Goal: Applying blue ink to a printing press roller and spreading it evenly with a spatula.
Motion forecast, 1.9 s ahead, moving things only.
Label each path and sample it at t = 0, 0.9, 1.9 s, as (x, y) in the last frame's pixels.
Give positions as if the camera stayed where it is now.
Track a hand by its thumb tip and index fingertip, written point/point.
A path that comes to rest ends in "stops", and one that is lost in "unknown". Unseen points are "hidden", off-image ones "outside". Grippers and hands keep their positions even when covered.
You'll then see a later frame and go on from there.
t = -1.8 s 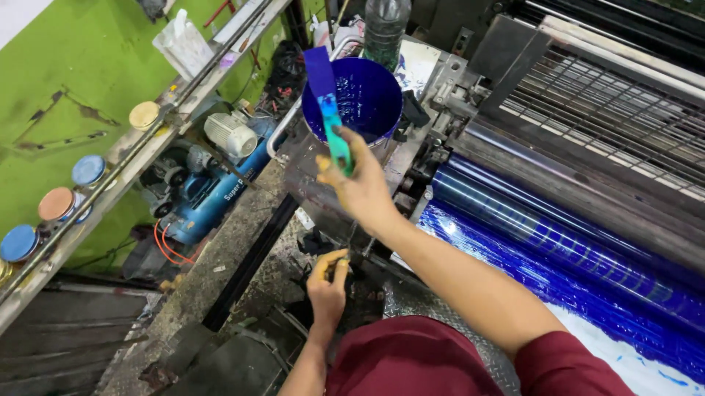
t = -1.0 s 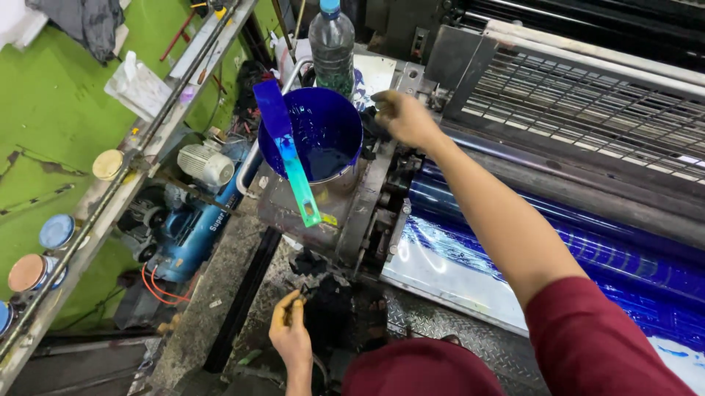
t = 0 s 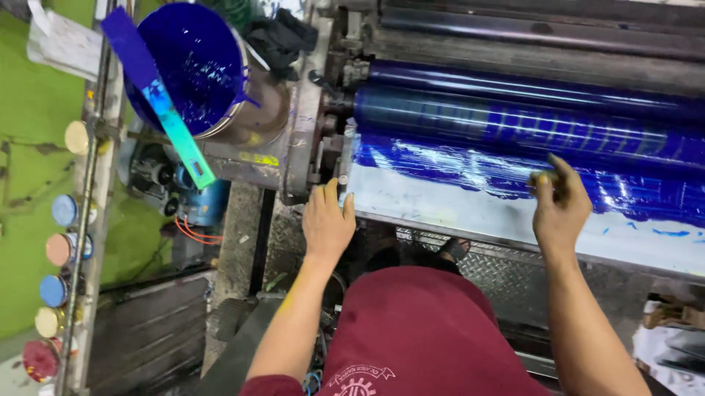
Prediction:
left hand: (348, 197)/(331, 181) (335, 180)/(323, 191) (360, 149)/(341, 136)
right hand: (538, 174)/(547, 155) (560, 239)/(568, 219) (606, 246)/(614, 232)

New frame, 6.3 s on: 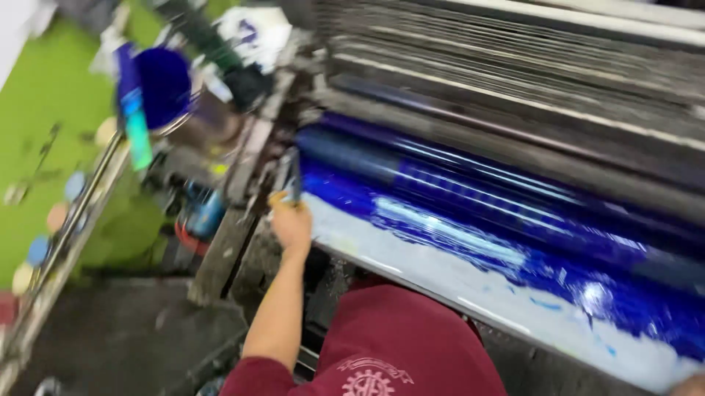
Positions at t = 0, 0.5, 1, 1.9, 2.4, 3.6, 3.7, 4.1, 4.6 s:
green-handled ink spatula: (133, 107) (133, 107) (133, 107) (133, 107) (133, 107) (167, 198) (153, 202) (147, 196) (174, 146)
triangular gray ink dam plate: (293, 178) (299, 189) (320, 199) (249, 214) (162, 243) (75, 215) (75, 213) (99, 212) (116, 223)
triangular gray ink dam plate: hidden hidden outside (285, 196) (181, 228) (84, 196) (82, 191) (107, 182) (130, 201)
left hand: (299, 202)/(282, 194) (307, 215)/(312, 212) (338, 222)/(338, 218) (283, 244)/(286, 233) (197, 258)/(198, 256) (116, 219)/(112, 215) (115, 216)/(113, 211) (134, 215)/(129, 213) (153, 231)/(151, 226)

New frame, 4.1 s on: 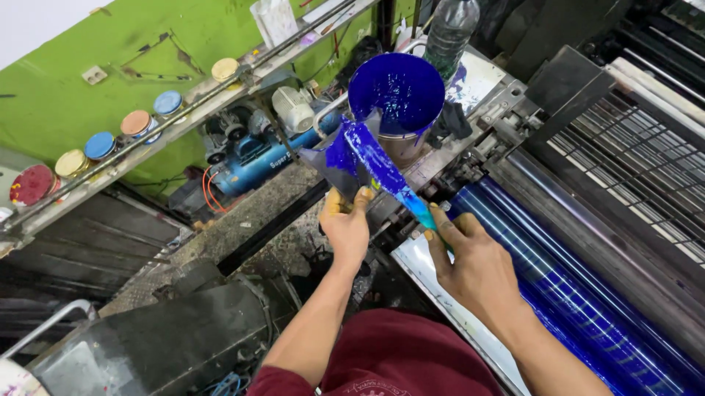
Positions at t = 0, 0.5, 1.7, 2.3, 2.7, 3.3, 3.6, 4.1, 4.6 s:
green-handled ink spatula: (394, 181) (425, 146) (396, 209) (391, 170) (437, 162) (450, 184) (401, 225) (386, 228) (387, 214)
triangular gray ink dam plate: (334, 165) (331, 181) (324, 181) (339, 189) (333, 187) (330, 173) (330, 170) (327, 182) (331, 186)
triangular gray ink dam plate: (365, 145) (360, 170) (348, 161) (361, 180) (364, 176) (361, 166) (362, 159) (353, 162) (358, 168)
left hand: (365, 189)/(360, 184) (364, 211)/(361, 204) (350, 202)/(344, 198) (354, 215)/(349, 211) (362, 215)/(359, 206) (361, 208)/(356, 200) (364, 209)/(359, 206) (358, 211)/(352, 211) (361, 215)/(353, 215)
right hand: (429, 237)/(433, 207) (456, 167)/(443, 183) (438, 259)/(439, 228) (433, 215)/(435, 185) (473, 185)/(464, 202) (491, 228)/(489, 211) (446, 271)/(446, 242) (431, 281)/(430, 251) (429, 265)/(431, 235)

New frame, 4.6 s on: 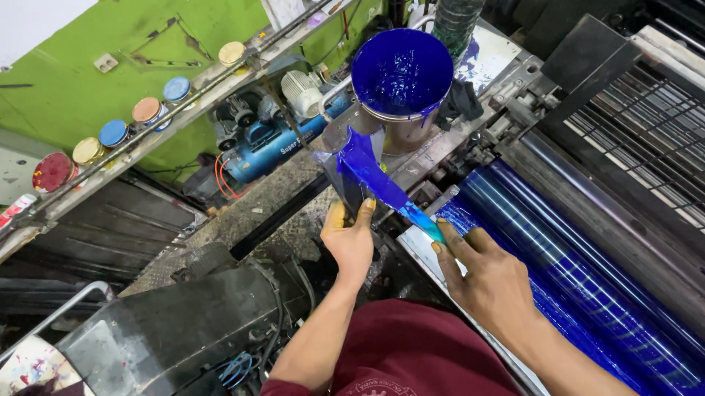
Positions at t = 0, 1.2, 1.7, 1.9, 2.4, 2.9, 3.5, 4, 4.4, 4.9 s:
green-handled ink spatula: (397, 199) (499, 153) (517, 131) (458, 173) (423, 161) (387, 173) (385, 107) (425, 183) (422, 111) (381, 59)
triangular gray ink dam plate: (339, 171) (333, 176) (323, 177) (316, 173) (335, 172) (339, 180) (311, 221) (305, 221) (304, 219) (308, 224)
triangular gray ink dam plate: (367, 152) (366, 164) (356, 165) (348, 157) (370, 160) (370, 181) (340, 213) (333, 212) stops
left hand: (370, 201)/(362, 200) (365, 206)/(363, 196) (356, 205)/(352, 198) (357, 201)/(352, 195) (371, 202)/(367, 197) (369, 209)/(366, 203) (344, 248)/(342, 241) (334, 246)/(333, 242) (331, 245)/(329, 238) (333, 252)/(331, 247)
right hand: (439, 251)/(442, 221) (545, 175)/(544, 188) (548, 172)/(549, 170) (501, 218)/(508, 189) (456, 221)/(466, 191) (429, 227)/(434, 194) (397, 160)/(402, 137) (449, 223)/(434, 222) (431, 190)/(441, 144) (355, 106)/(380, 77)

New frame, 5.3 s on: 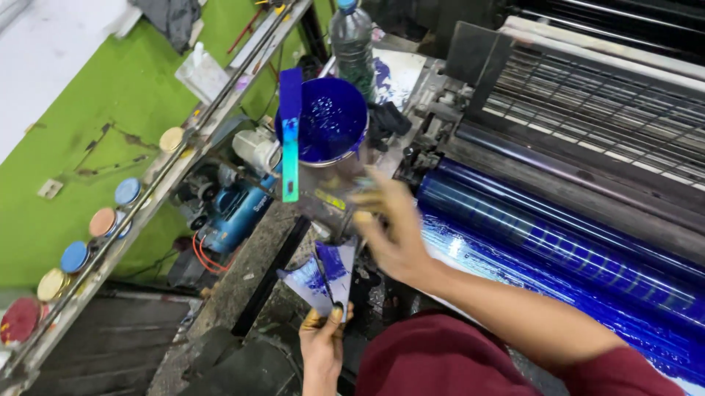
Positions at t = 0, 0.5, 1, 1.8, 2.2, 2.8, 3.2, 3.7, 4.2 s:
triangular gray ink dam plate: (308, 280) (397, 105) (374, 37) (381, 68) (393, 71) stops
triangular gray ink dam plate: (337, 271) (430, 93) (393, 34) (398, 66) (404, 73) stops
black rag: (388, 123) (388, 123) (388, 123) (388, 123) (388, 123) (390, 107) (479, 39) (578, 285) (574, 335)
left hand: (337, 308)/(335, 299) (425, 137)/(427, 126) (396, 50)/(395, 53) (401, 76)/(398, 75) (392, 124)/(391, 112) (388, 94)/(387, 89) (453, 31)/(479, 1) (580, 286)/(598, 269) (553, 308)/(569, 308)
right hand: (359, 219)/(372, 172) (571, 291)/(596, 271) (575, 340)/(592, 330) (558, 326)/(567, 311) (555, 332)/(560, 317) (561, 346)/(564, 333) (569, 332)/(572, 319) (593, 331)/(643, 299) (651, 387)/(660, 376)

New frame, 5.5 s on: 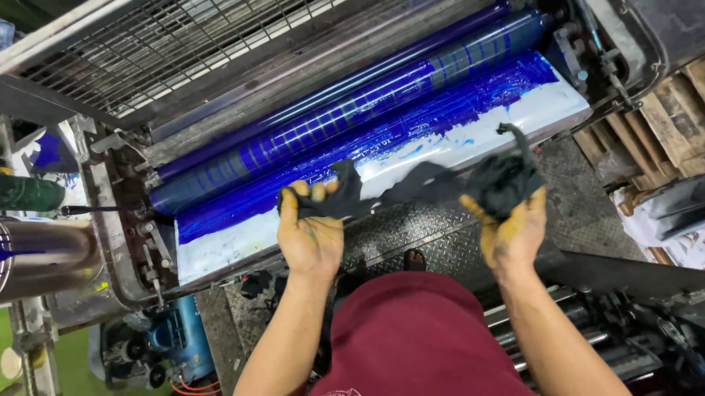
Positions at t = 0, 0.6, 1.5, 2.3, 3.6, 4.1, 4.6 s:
black rag: (485, 185) (498, 160) (376, 190) (312, 221) (410, 190) (434, 193) hidden
small black rag scrap: (331, 196) (304, 243) hidden hidden hidden hidden hidden
plastic bottle with blue cap: (28, 192) (28, 192) (28, 192) (28, 192) (169, 220) (380, 222) (446, 159)
left hand: (282, 191)/(301, 192) (313, 244)/(318, 246) (238, 357)/(228, 371) outside (210, 282)/(160, 239) (415, 241)/(389, 164) (405, 190)/(376, 105)
right hand: (518, 185)/(518, 165) (501, 170)/(506, 146) (366, 191)/(369, 178) (303, 237)/(309, 207) (395, 198)/(403, 175) (408, 244)/(416, 169) (439, 150)/(484, 100)

